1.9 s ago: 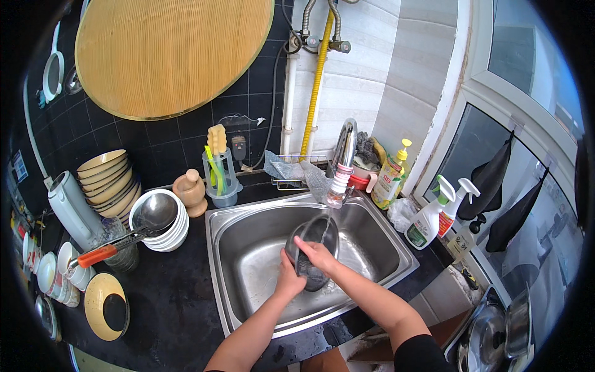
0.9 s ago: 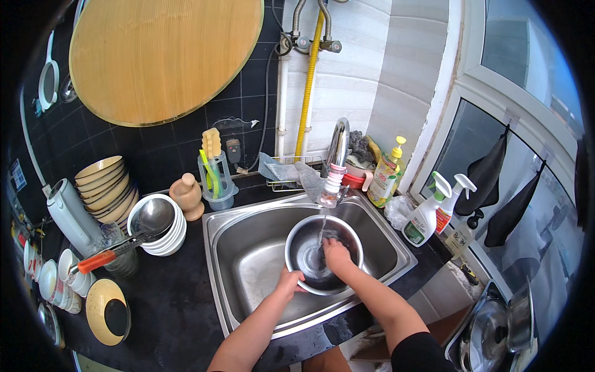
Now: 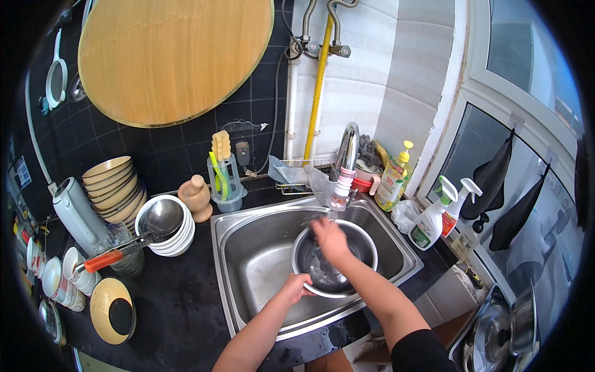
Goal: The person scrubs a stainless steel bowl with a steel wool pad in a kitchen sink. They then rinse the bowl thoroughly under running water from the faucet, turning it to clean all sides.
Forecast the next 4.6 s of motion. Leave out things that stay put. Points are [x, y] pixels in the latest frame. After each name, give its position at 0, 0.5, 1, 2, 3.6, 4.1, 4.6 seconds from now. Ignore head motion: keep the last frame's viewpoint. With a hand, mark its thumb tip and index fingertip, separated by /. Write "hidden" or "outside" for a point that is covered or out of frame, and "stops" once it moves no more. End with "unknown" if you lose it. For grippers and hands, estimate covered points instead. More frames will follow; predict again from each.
stainless steel bowl: [334, 258] [322, 251] [326, 236] [306, 238] [301, 264] [310, 269] [306, 263]
steel wool pad: [318, 229] [346, 267] [346, 255] [344, 251] [323, 144] stops
left hand: [309, 279]/[311, 275] [298, 273]/[287, 246] [300, 260]/[282, 238] [279, 258]/[269, 254] [275, 285]/[276, 295] [283, 289]/[283, 299] [281, 288]/[281, 297]
right hand: [320, 241]/[315, 227] [343, 255]/[357, 246] [351, 236]/[356, 235] [343, 239]/[348, 232] [356, 222]/[353, 207] [330, 217]/[338, 211] [330, 194]/[330, 186]

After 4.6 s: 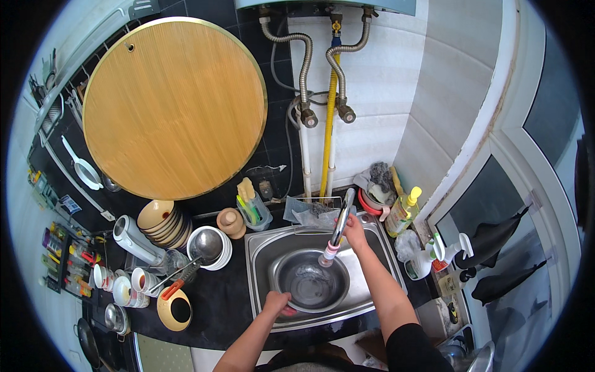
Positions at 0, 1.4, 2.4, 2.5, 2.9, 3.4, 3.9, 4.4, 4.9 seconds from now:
stainless steel bowl: [311, 280] [335, 294] [312, 283] [308, 287] [309, 283] [295, 273] [313, 273] [320, 275] [320, 273]
left hand: [290, 297]/[290, 302] [305, 301]/[303, 306] [284, 287]/[281, 292] [280, 289]/[277, 293] [283, 296]/[281, 288] [283, 294]/[278, 288] [300, 295]/[301, 294] stops
right hand: [341, 224]/[342, 215] [324, 280]/[316, 262] [327, 273]/[336, 265] [325, 276]/[335, 269] [323, 264]/[331, 258] [312, 288]/[321, 267] [306, 292]/[308, 277] [309, 284]/[313, 265] [300, 285]/[297, 269]

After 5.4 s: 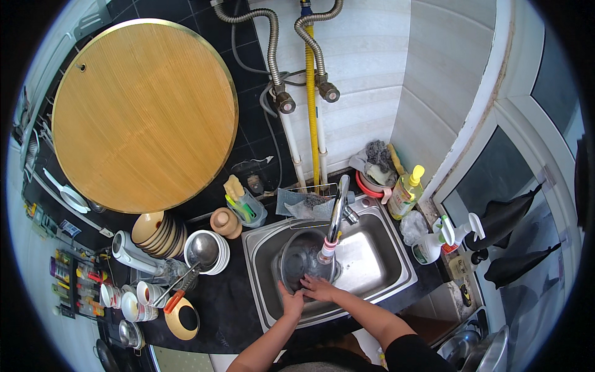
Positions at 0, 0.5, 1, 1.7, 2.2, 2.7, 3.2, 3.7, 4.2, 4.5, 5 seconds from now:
stainless steel bowl: [308, 260] [311, 267] [324, 266] [327, 256] [344, 270] [341, 274] [342, 272] [338, 284] [339, 283] [342, 281] [325, 267]
left hand: [300, 291]/[279, 280] [300, 292]/[292, 284] [313, 279]/[301, 261] [347, 280]/[343, 268] [322, 281]/[316, 261] [321, 276]/[314, 265] [316, 282]/[312, 271] [310, 284]/[312, 276] [310, 278]/[311, 263] [312, 278]/[312, 262] [302, 266]/[295, 251]
right hand: [305, 291]/[306, 277] [326, 275]/[351, 250] [351, 273]/[351, 266] [353, 268]/[357, 249] [368, 273]/[372, 257] [360, 273]/[370, 272] [366, 271]/[372, 262] [364, 276]/[369, 285] [330, 278]/[324, 256] [332, 266]/[329, 256] [347, 273]/[352, 275]

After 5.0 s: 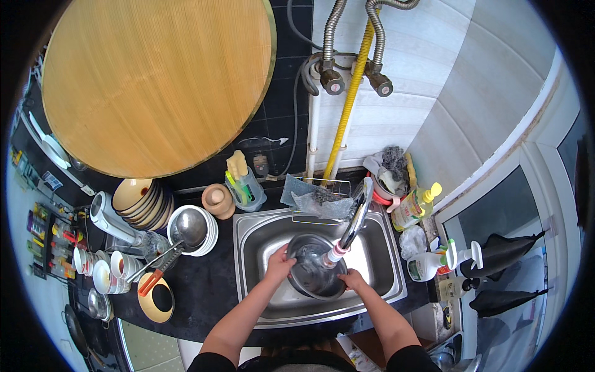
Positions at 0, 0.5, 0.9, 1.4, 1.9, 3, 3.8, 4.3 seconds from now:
stainless steel bowl: [316, 266] [312, 262] [312, 265] [313, 265] [340, 273] [313, 268] [330, 255] [300, 250]
left hand: [294, 262]/[289, 245] [280, 271]/[278, 260] [281, 271]/[277, 266] [286, 275]/[280, 271] [310, 279]/[308, 275] [285, 272]/[285, 263] [296, 257]/[300, 251] [265, 262]/[265, 257]
right hand: [336, 275]/[340, 277] [342, 267]/[347, 265] [341, 272]/[347, 272] [344, 271]/[349, 269] [370, 264]/[374, 267] [335, 275]/[336, 277] [356, 269]/[357, 263] [333, 261]/[332, 255]

